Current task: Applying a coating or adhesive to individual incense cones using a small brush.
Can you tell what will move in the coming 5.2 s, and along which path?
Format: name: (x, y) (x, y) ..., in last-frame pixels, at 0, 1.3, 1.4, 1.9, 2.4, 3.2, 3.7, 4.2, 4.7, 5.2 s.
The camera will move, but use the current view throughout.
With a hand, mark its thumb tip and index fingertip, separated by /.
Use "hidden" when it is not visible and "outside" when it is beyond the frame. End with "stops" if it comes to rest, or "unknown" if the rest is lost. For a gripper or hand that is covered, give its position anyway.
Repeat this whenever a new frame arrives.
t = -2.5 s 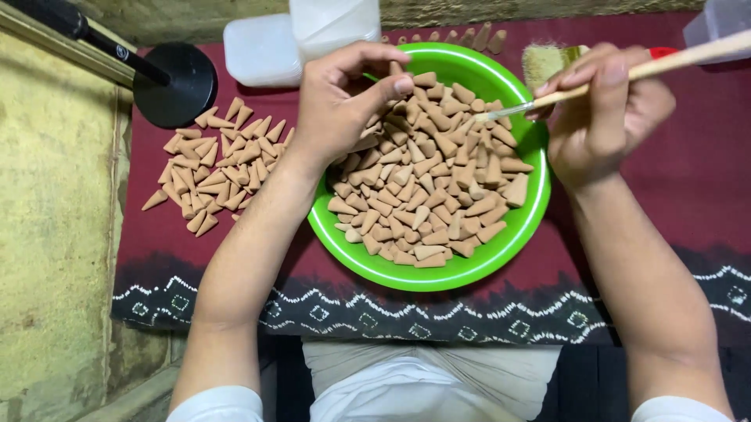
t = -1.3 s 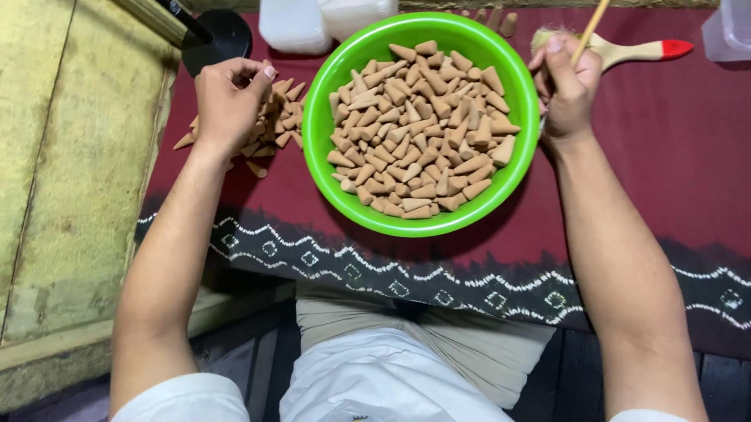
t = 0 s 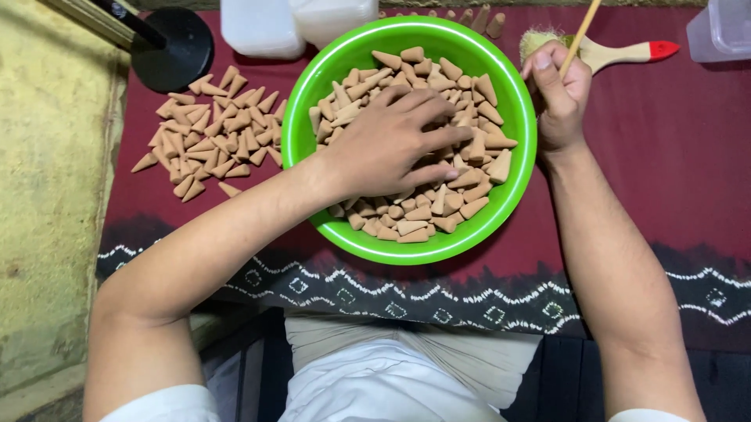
thin long-handled wooden paintbrush: (578, 39) outside outside outside (636, 110) (556, 150) (556, 41) (571, 38) (568, 112) (561, 133)
brown incense cone: hidden hidden hidden (439, 101) (340, 119) (342, 101) (353, 102) (359, 100) (351, 99) (348, 96)
left hand: (459, 174)/(472, 133) (458, 112)/(446, 99) (474, 112)/(456, 92) (435, 118)/(435, 94) (334, 99)/(356, 89) (345, 112)/(342, 80) (347, 111)/(346, 82) (345, 107)/(352, 81) stops
right hand: (536, 56)/(527, 78) (530, 61)/(517, 78) (530, 61)/(517, 79) (536, 59)/(518, 82) (675, 99)/(603, 81) (410, 103)/(410, 111) (382, 94)/(392, 97) (389, 84)/(391, 88) (410, 83)/(410, 85) (410, 82)/(410, 92)

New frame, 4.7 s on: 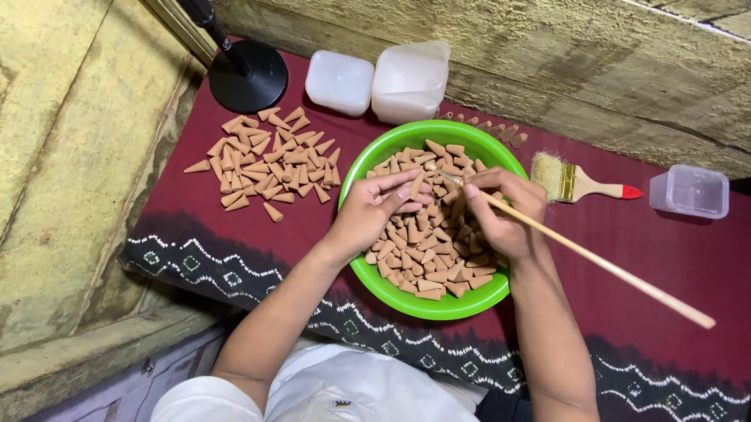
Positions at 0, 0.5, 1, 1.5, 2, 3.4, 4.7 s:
thin long-handled wooden paintbrush: (573, 246) (564, 258) (587, 251) (589, 249) (579, 257) (544, 257) (575, 257)
brown incense cone: (417, 184) (415, 181) (419, 192) (420, 197) (421, 198) (416, 182) (423, 199)
left hand: (411, 188)/(422, 168) (409, 188)/(420, 168) (425, 207)/(421, 179) (423, 207)/(418, 192) (422, 206)/(414, 198) (412, 182)/(421, 171) (423, 195)/(435, 186)
right hand: (464, 186)/(464, 187) (464, 185)/(462, 192) (457, 204)/(459, 214) (480, 192)/(478, 204) (458, 204)/(459, 215) (465, 192)/(467, 191) (463, 199)/(463, 220)

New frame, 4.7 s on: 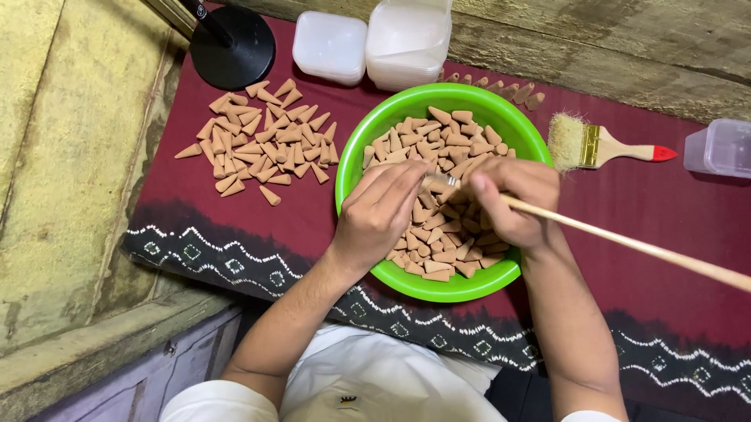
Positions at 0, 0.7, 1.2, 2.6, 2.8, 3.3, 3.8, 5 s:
thin long-handled wooden paintbrush: (598, 234) (577, 252) (586, 238) (606, 234) (590, 231) (580, 235) (575, 237) (581, 223)
brown incense cone: (422, 177) (417, 167) (411, 160) stops
left hand: (423, 173)/(435, 162) (416, 168)/(407, 166) (412, 160)/(405, 157) (398, 153)/(415, 143) (401, 157)/(414, 146) (405, 161)/(413, 147) (399, 162)/(411, 146) (420, 172)/(415, 150)
right hand: (469, 174)/(470, 197) (463, 169)/(465, 185) (462, 174)/(463, 192) (476, 171)/(476, 183) (482, 148)/(482, 163) (457, 180)/(460, 195) (477, 162)/(477, 172) (460, 198)/(461, 219)

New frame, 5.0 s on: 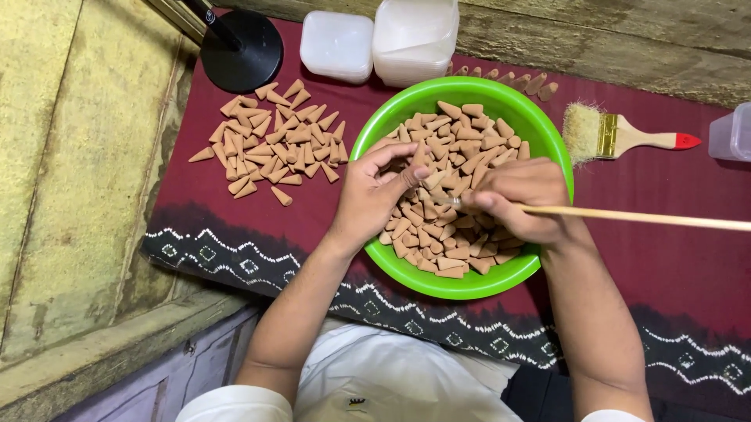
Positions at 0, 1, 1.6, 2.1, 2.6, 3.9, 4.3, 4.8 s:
thin long-handled wooden paintbrush: (598, 213) (591, 242) (589, 240) (599, 247) (561, 344) (563, 293) (559, 288) (552, 304)
brown incense cone: (419, 156) (422, 154) (424, 162) (420, 177) (419, 189) (410, 180) (410, 183) (414, 186)
left hand: (430, 167)/(424, 145) (414, 155)/(419, 140) (424, 160)/(420, 140) (433, 184)/(418, 155) (416, 197)/(427, 174) (412, 170)/(429, 158) (412, 171)/(425, 159) (415, 177)/(428, 163)
right hand: (471, 192)/(473, 213) (479, 182)/(479, 185) (462, 183)/(465, 190) (486, 185)/(481, 189) (448, 253)/(446, 240) (460, 216)/(446, 204) (464, 213)/(447, 202) (473, 229)/(460, 220)

